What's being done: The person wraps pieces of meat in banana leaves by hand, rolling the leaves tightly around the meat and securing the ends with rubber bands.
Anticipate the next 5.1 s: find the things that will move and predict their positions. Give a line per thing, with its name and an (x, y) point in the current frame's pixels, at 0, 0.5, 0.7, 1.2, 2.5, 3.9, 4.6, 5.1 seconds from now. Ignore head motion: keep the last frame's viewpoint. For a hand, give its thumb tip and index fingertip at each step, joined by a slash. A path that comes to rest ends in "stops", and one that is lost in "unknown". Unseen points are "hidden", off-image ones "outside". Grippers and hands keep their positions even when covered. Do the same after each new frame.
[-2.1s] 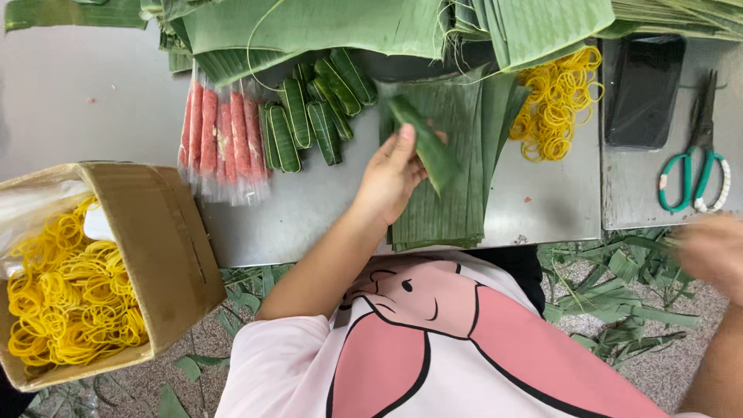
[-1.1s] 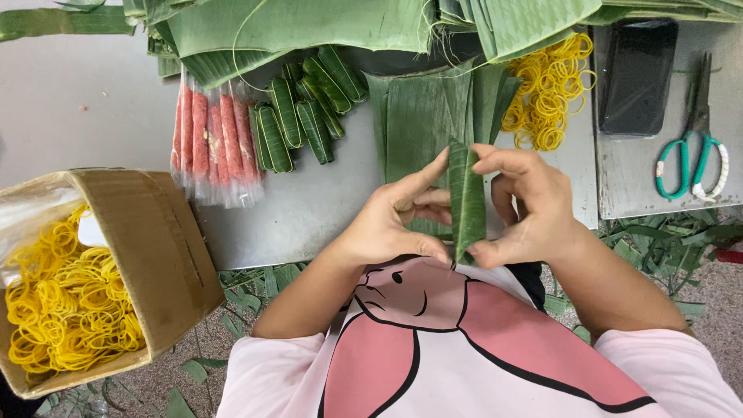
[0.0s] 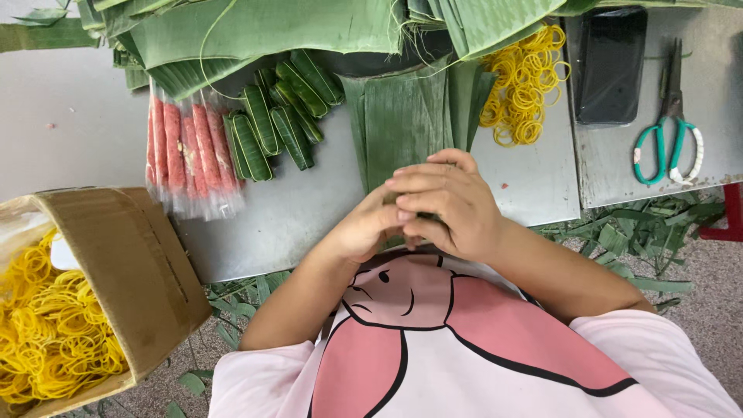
single banana leaf roll: (429, 217) (435, 213) (440, 213) (433, 220) (380, 188) (310, 143) (393, 178) (351, 223)
left hand: (403, 213)/(436, 189) (426, 254)/(429, 171) (419, 236)/(440, 180) (448, 253)/(419, 179) (392, 233)/(364, 141) (332, 187)/(329, 119) (415, 227)/(373, 132) (350, 283)/(335, 168)
right hand: (399, 227)/(401, 203) (443, 182)/(430, 173) (453, 190)/(436, 180) (449, 173)/(425, 172) (514, 105)/(518, 95) (432, 257)/(427, 244) (406, 217)/(387, 171) (366, 202)/(359, 192)

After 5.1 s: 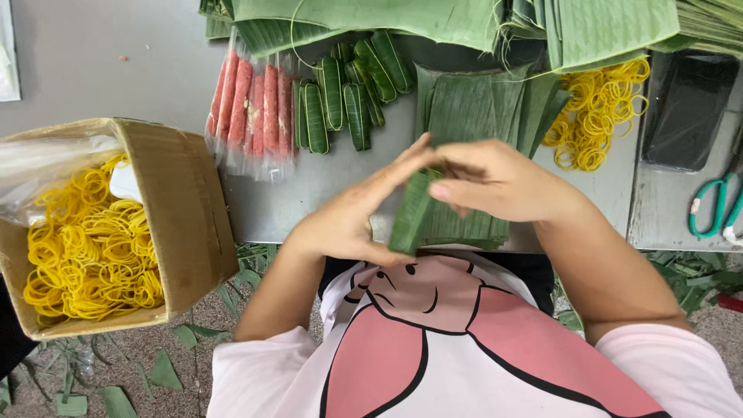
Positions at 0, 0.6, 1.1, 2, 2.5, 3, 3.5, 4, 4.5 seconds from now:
bunch of wrapped leaf rolls: (351, 91) (340, 87) (421, 129) (456, 124) (461, 166) (467, 190) (466, 190) (304, 291) (300, 269)
left hand: (405, 269)/(421, 153) (326, 76)/(290, 59) (431, 182)/(383, 88) (462, 122)/(421, 65) (469, 247)/(418, 111) (473, 263)/(437, 138) (463, 245)/(436, 147) (328, 279)/(293, 250) (344, 270)/(265, 270)
right hand: (431, 193)/(421, 184) (334, 70)/(375, 12) (412, 198)/(443, 74) (445, 157)/(500, 71) (466, 235)/(505, 113) (466, 246)/(527, 126) (462, 238)/(447, 159) (360, 282)/(258, 244) (522, 146)/(523, 135)

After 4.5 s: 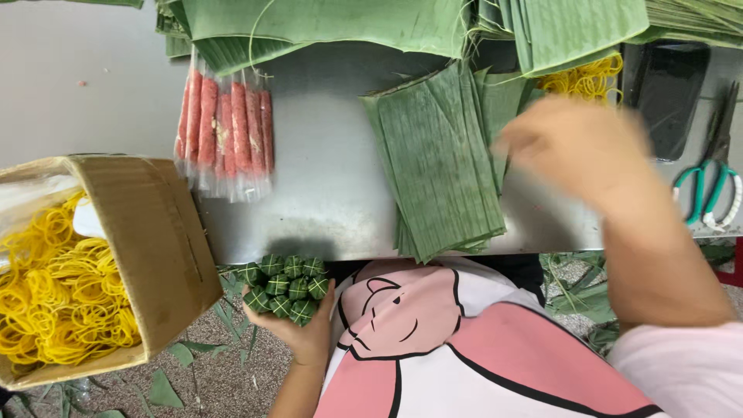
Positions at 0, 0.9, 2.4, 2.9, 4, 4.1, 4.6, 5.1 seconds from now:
bunch of wrapped leaf rolls: (286, 287) (280, 285) (290, 258) (286, 265) (298, 275) (296, 273) (322, 180) (338, 195)
yellow rubber band: hidden hidden hidden hidden (356, 285) (344, 294) (321, 220) (412, 157)
left hand: (331, 284)/(248, 291) (331, 284)/(246, 288) (304, 284)/(271, 268) (291, 291)/(272, 270) (336, 273)/(257, 284) (333, 271)/(255, 281) (367, 220)/(275, 193) (364, 214)/(322, 154)
right hand: (500, 151)/(501, 139) (590, 105)/(594, 105) (240, 304)/(237, 292) (249, 347)/(247, 333) (344, 250)/(324, 247) (343, 255)/(319, 248) (363, 158)/(339, 144) (333, 237)/(308, 158)

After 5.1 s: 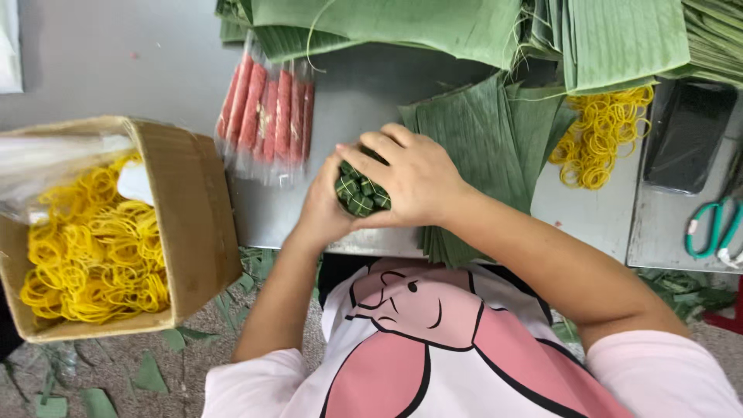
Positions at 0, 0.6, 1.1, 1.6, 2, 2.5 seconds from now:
bunch of wrapped leaf rolls: (363, 186) (620, 67) hidden hidden hidden hidden
large banana leaf: (385, 23) (385, 23) outside outside (242, 87) (327, 75)
yellow rubber band: (445, 154) (660, 38) hidden hidden hidden hidden
left hand: (385, 209)/(351, 144) (463, 180)/(446, 92) unknown
right hand: (355, 225)/(341, 145) (687, 93)/(619, 49) (555, 160)/(551, 139) (510, 207)/(485, 182) (503, 128)/(427, 115) (545, 132)/(523, 99)

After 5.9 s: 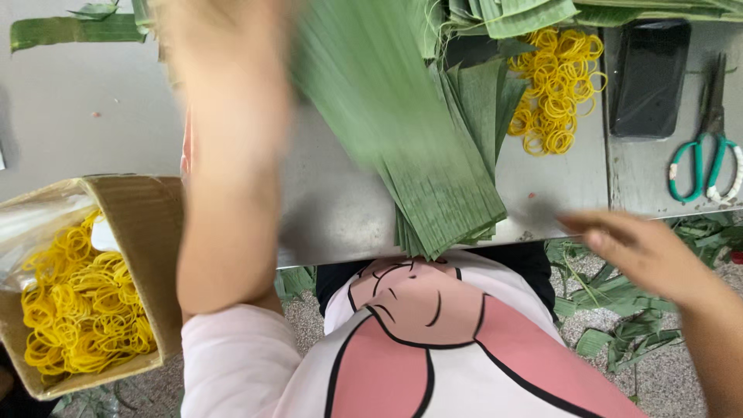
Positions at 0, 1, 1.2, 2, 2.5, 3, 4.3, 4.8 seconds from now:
large banana leaf: (354, 70) (318, 26) stops
small torn banana leaf piece: hidden (445, 243) (395, 196) (428, 217) (414, 138) (412, 135) (412, 130) (416, 125)
plastic-wrapped pink meat stick: hidden hidden hidden (188, 129) (195, 102) (396, 168) hidden hidden
left hand: outside (458, 238)/(448, 234) (398, 185)/(386, 173) (409, 226)/(397, 211) (217, 125)/(200, 121) (386, 171)/(394, 160) (414, 178)/(415, 165) (415, 164)/(413, 146)
right hand: (588, 239)/(571, 219) (470, 213)/(481, 187) (488, 174)/(507, 125) (446, 215)/(430, 188) (415, 217)/(397, 177) (431, 187)/(421, 170) (434, 189)/(430, 170) (433, 171)/(429, 149)

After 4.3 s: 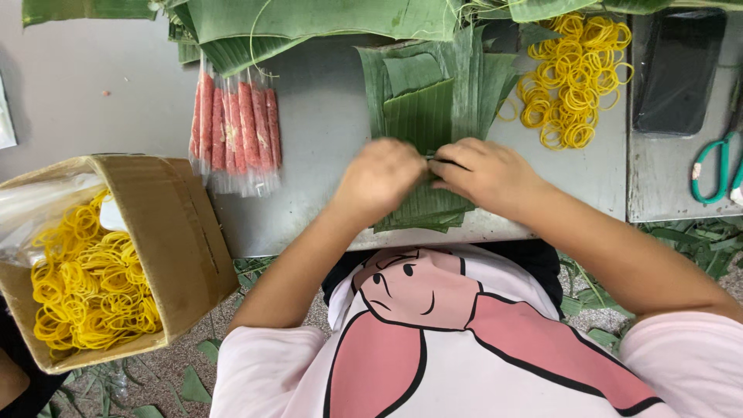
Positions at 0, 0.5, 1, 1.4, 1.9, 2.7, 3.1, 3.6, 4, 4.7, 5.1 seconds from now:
small torn banana leaf piece: (419, 125) (423, 121) (428, 111) (422, 103) (421, 161) (425, 171) hidden hidden hidden hidden hidden
cut banana leaf wrapper sheet: (420, 60) (420, 60) (420, 60) (420, 60) (427, 125) (427, 134) (432, 124) (432, 125) (437, 109) (427, 92) (426, 96)
left hand: (420, 173)/(421, 160) (421, 160)/(420, 142) (421, 146)/(418, 127) (417, 117)/(416, 106) (408, 218)/(414, 198) (391, 204)/(403, 189) (429, 145)/(422, 137) (431, 156)/(425, 136) (431, 145)/(429, 126) (416, 122)/(409, 102) (421, 116)/(410, 83)
right hand: (440, 185)/(436, 166) (440, 167)/(435, 145) (439, 143)/(434, 122) (441, 122)/(429, 100) (445, 173)/(437, 152) (446, 213)/(439, 159) (450, 156)/(458, 140) (444, 159)/(444, 137) (447, 149)/(449, 126) (450, 133)/(434, 108) (442, 113)/(437, 79)

